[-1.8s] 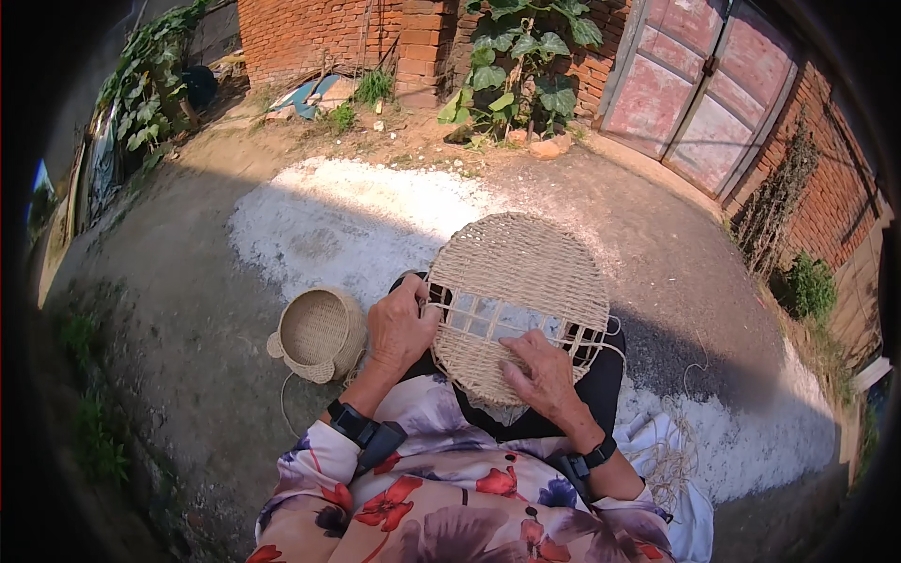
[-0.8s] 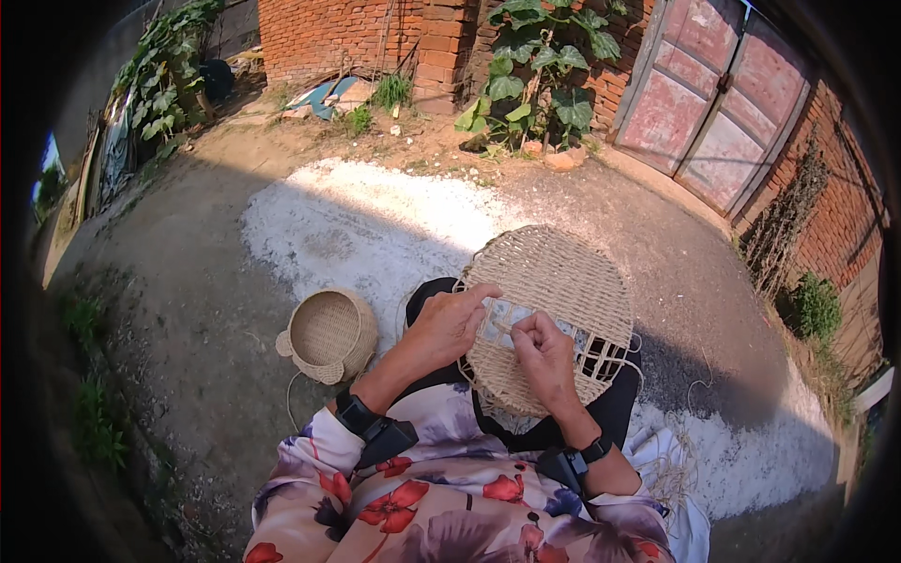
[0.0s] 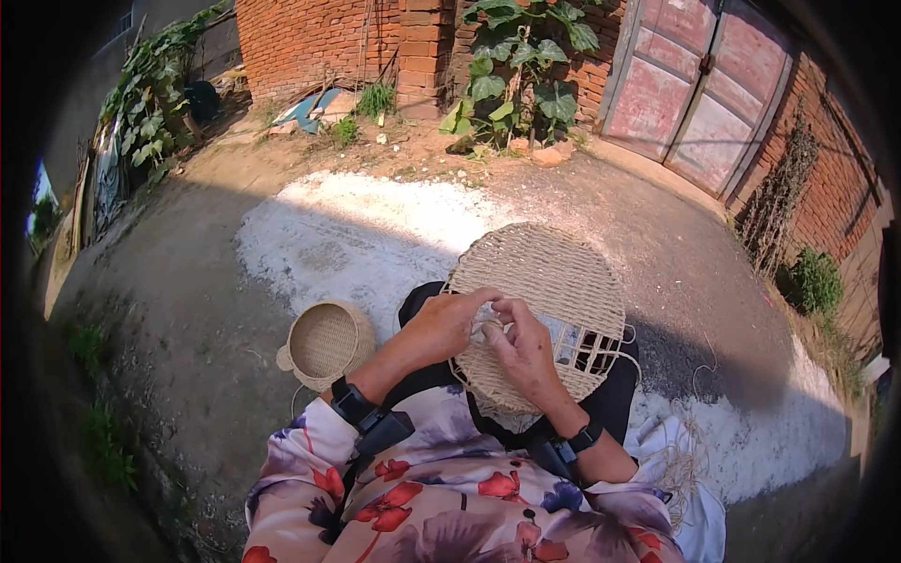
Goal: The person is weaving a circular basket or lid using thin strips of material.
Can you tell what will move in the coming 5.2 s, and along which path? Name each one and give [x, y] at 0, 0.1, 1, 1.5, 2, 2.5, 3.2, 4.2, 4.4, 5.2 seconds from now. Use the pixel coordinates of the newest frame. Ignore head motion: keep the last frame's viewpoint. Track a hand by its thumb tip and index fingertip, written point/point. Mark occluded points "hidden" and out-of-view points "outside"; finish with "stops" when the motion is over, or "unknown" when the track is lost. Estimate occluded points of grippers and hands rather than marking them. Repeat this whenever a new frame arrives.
thin beige weaving strand: [489, 322] [510, 325] [458, 317] [445, 310] [422, 303] [441, 312] [407, 304] [446, 340] [447, 341] [459, 332]
left hand: [472, 318]/[501, 291] [465, 323]/[494, 292] [425, 313]/[417, 310] [385, 291]/[377, 281] [350, 285]/[342, 288] [384, 300]/[372, 308] [327, 281]/[321, 291] [370, 335]/[367, 318] [427, 345]/[426, 341] [451, 336]/[441, 335]
right hand: [499, 329]/[504, 315] [531, 345]/[538, 329] [529, 363]/[525, 344] [531, 365]/[525, 350] [531, 368]/[525, 356] [534, 368]/[527, 358] [536, 366]/[529, 357] [523, 357]/[517, 342] [498, 362]/[488, 345] [471, 339]/[468, 321]

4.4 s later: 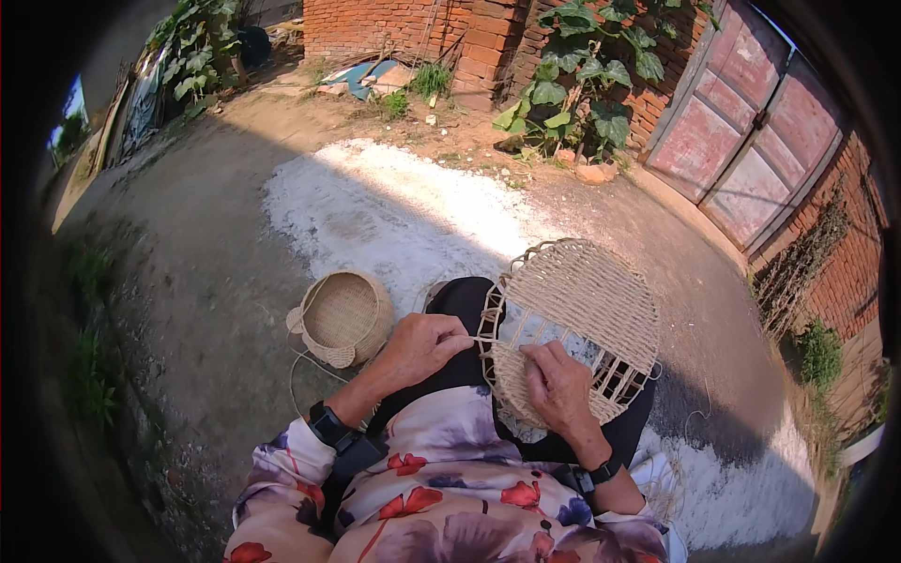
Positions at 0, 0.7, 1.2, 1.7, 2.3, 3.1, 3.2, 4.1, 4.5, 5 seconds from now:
thin beige weaving strand: [486, 341] [498, 334] [503, 336] [492, 326] [512, 351] [626, 394] [633, 403] [545, 357] [589, 335] [556, 327]
left hand: [466, 341]/[464, 336] [487, 335]/[477, 333] [491, 338]/[496, 333] [492, 331]/[489, 346] [492, 341]/[489, 334] [492, 344]/[495, 337] [493, 344]/[498, 339] [479, 325]/[482, 316] [515, 337]/[512, 336] [517, 352]/[515, 342]
right hand: [531, 370]/[526, 352] [511, 343]/[512, 325] [520, 338]/[521, 322] [500, 339]/[495, 319] [531, 378]/[526, 355] [736, 434]/[735, 435] [750, 438]/[749, 438] [577, 352]/[555, 354] [574, 330]/[561, 327] [530, 333]/[523, 327]

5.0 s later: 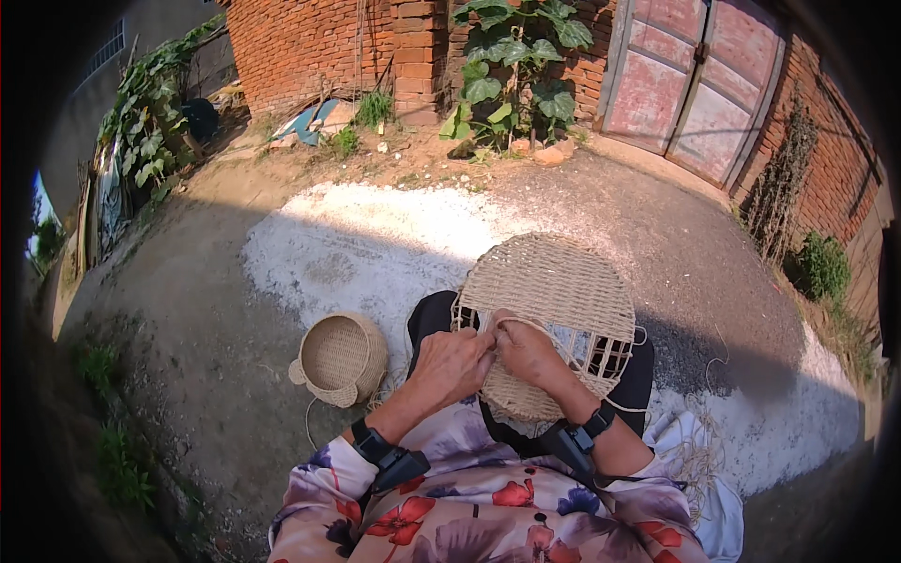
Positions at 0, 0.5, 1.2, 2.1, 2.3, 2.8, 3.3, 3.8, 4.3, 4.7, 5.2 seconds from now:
thin beige weaving strand: [522, 321] [546, 342] [563, 333] [580, 336] [583, 334] [567, 327] [567, 331] [571, 342] [578, 342] [613, 368] [616, 351]
left hand: [488, 355]/[485, 346] [491, 362]/[490, 348] [531, 354]/[526, 353] [550, 365]/[550, 362] [559, 367]/[559, 364] [559, 367]/[557, 364] [560, 369]/[560, 366] [561, 368]/[562, 366] [561, 368]/[562, 365] [571, 369]/[573, 365] [596, 372]/[596, 369]
right hand: [498, 333]/[492, 329] [558, 353]/[558, 346] [556, 328]/[550, 324] [602, 348]/[602, 350] [612, 351]/[611, 353] [577, 358]/[577, 351] [573, 360]/[581, 349] [596, 366]/[600, 364] [587, 362]/[596, 357] [631, 371]/[633, 375] [623, 364]/[625, 362]

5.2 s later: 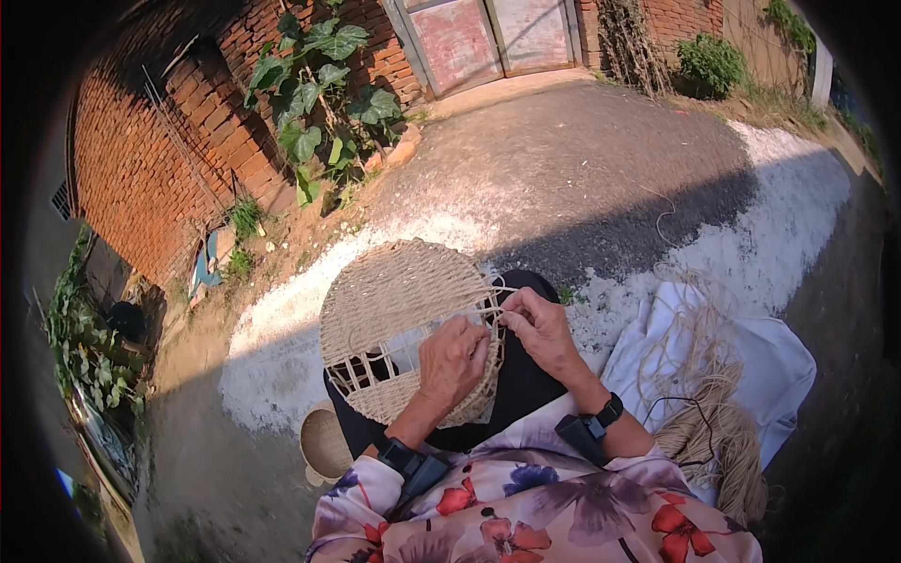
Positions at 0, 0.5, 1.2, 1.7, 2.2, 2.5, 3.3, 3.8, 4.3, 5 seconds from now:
thin beige weaving strand: [491, 310] [493, 320] [495, 322] [495, 322] [507, 323] [507, 324] [456, 333] [478, 327] [471, 332] [538, 314]
left hand: [486, 341]/[483, 338] [485, 346]/[488, 339] [498, 351]/[489, 338] [499, 356]/[491, 340] [500, 360]/[494, 340] [502, 360]/[497, 341] [330, 341]/[329, 334] [334, 344]/[331, 339] [334, 345]/[330, 339] [471, 347]/[467, 323]
right hand: [506, 316]/[508, 313] [507, 329]/[506, 319] [507, 329]/[511, 320] [504, 328]/[508, 312] [522, 325]/[528, 310] [518, 337]/[521, 332] [564, 313]/[570, 309] [603, 301]/[607, 297] [598, 308]/[604, 305] [616, 304]/[622, 301]

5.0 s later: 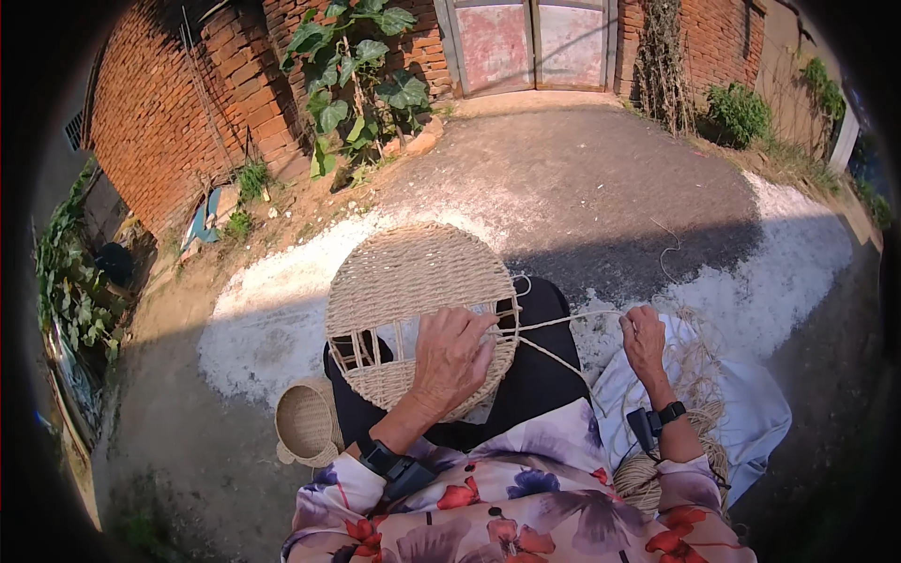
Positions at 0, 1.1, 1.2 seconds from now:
thin beige weaving strand: [549, 322] [495, 315] [495, 315]
left hand: [485, 345]/[487, 320] [501, 354]/[507, 337] [501, 354]/[508, 336]
right hand: [619, 326]/[625, 324] [495, 304]/[500, 303] [497, 300]/[502, 298]

